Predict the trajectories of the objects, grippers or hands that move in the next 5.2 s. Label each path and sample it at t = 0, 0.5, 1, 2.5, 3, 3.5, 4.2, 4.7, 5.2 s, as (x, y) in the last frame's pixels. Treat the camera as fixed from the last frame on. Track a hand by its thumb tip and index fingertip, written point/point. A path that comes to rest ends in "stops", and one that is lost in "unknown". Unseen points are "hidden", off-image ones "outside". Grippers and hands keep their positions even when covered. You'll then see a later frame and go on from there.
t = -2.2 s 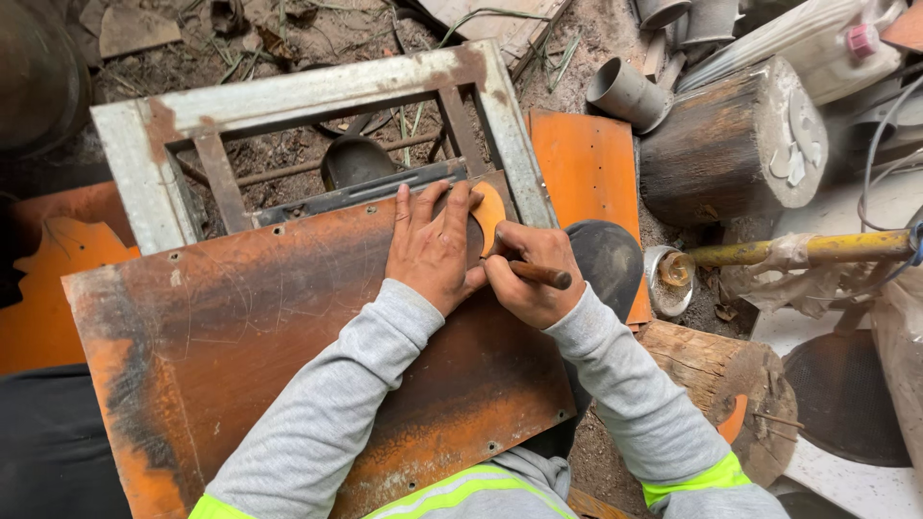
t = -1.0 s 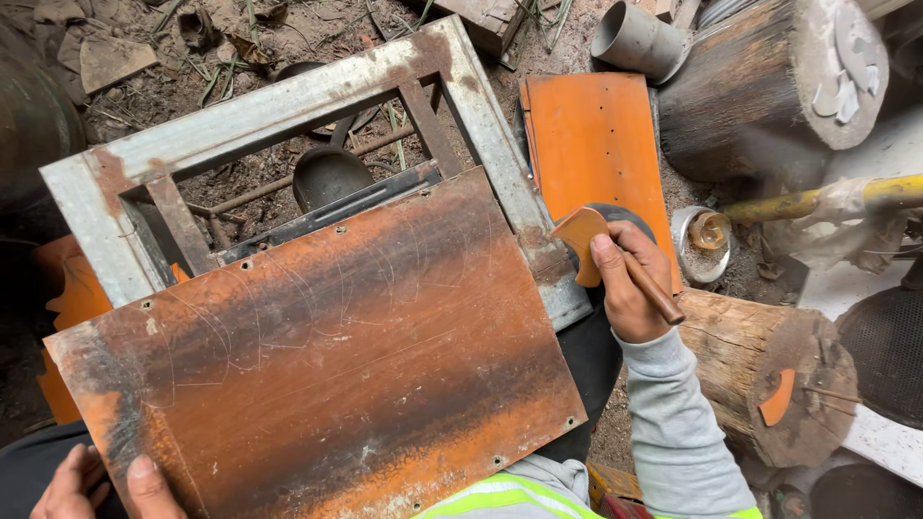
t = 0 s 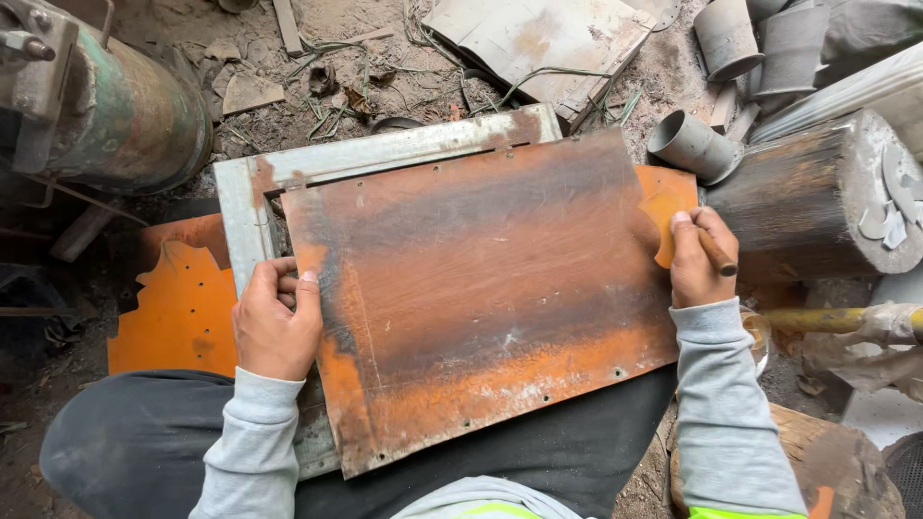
large rusty rectangular metal sheet: (483, 296) (501, 298) (516, 303) (486, 302) stops
small curved orange template: (662, 223) (534, 248) (371, 344) (375, 329) (368, 330) stops
scribing tool with brown handle: (714, 251) (578, 335) (416, 396) (416, 399) (404, 395) stops
left hand: (308, 273)/(298, 268) (299, 203)/(298, 201) (326, 276)/(323, 275) (342, 342)/(334, 301) (347, 316)/(334, 297) (343, 312)/(337, 305) stops
right hand: (683, 213)/(676, 226) (557, 266)/(553, 246) (390, 382)/(375, 331) (385, 372)/(380, 337) (368, 374)/(365, 331) unknown

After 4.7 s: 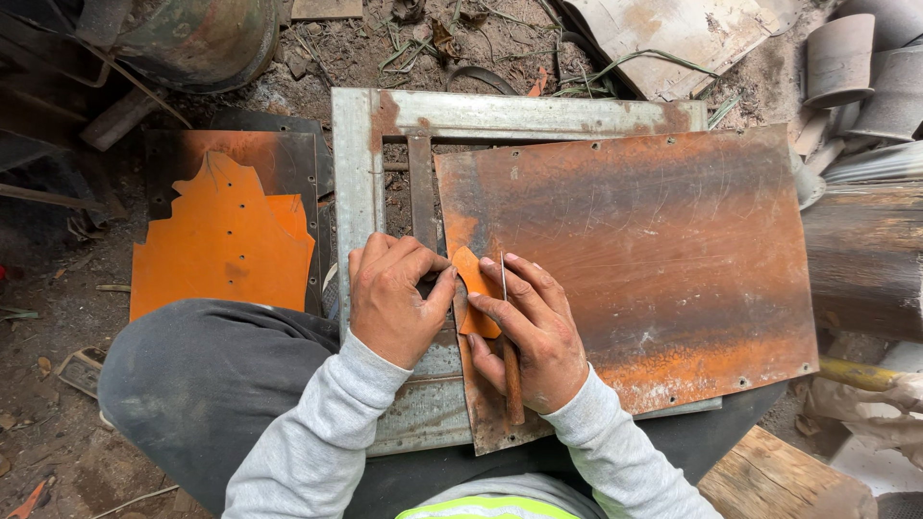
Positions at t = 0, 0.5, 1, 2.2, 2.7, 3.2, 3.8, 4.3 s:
scribing tool with brown handle: (511, 363) (511, 363) (511, 364) (508, 363) (508, 364) (528, 364) (545, 267) (544, 264)
left hand: (454, 275)/(444, 271) (453, 278)/(443, 274) (443, 278)/(442, 270) (450, 279)/(443, 273) (450, 278)/(441, 272) (469, 333)/(466, 280) (479, 329)/(461, 276) (476, 328)/(463, 281)
right hand: (476, 337)/(476, 295) (472, 337)/(476, 297) (471, 337)/(475, 297) (469, 337)/(473, 298) (471, 340)/(473, 301) (498, 330)/(490, 293) (502, 247)/(490, 247) (501, 248)/(486, 246)

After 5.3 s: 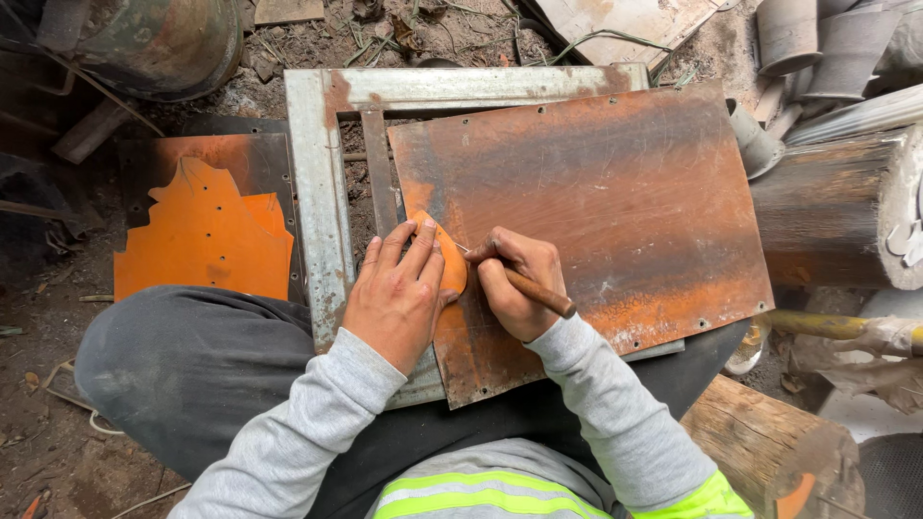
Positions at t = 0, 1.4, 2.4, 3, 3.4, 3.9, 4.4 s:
small curved orange template: (448, 259) (448, 256) hidden (427, 210) (429, 207) (435, 212) (446, 247)
scribing tool with brown handle: (525, 287) (503, 346) (465, 117) (417, 122) (422, 117) (483, 115) (529, 160)
left hand: (453, 293)/(436, 242) (427, 281)/(433, 240) (473, 263)/(455, 224) (480, 262)/(461, 226) (479, 263)/(461, 235) (477, 262)/(459, 229) (442, 278)/(408, 185)
right hand: (493, 259)/(478, 259) (466, 316)/(454, 309) (441, 159)/(444, 164) (409, 169)/(414, 165) (412, 164)/(414, 157) (455, 148)/(458, 157) (475, 179)/(473, 182)

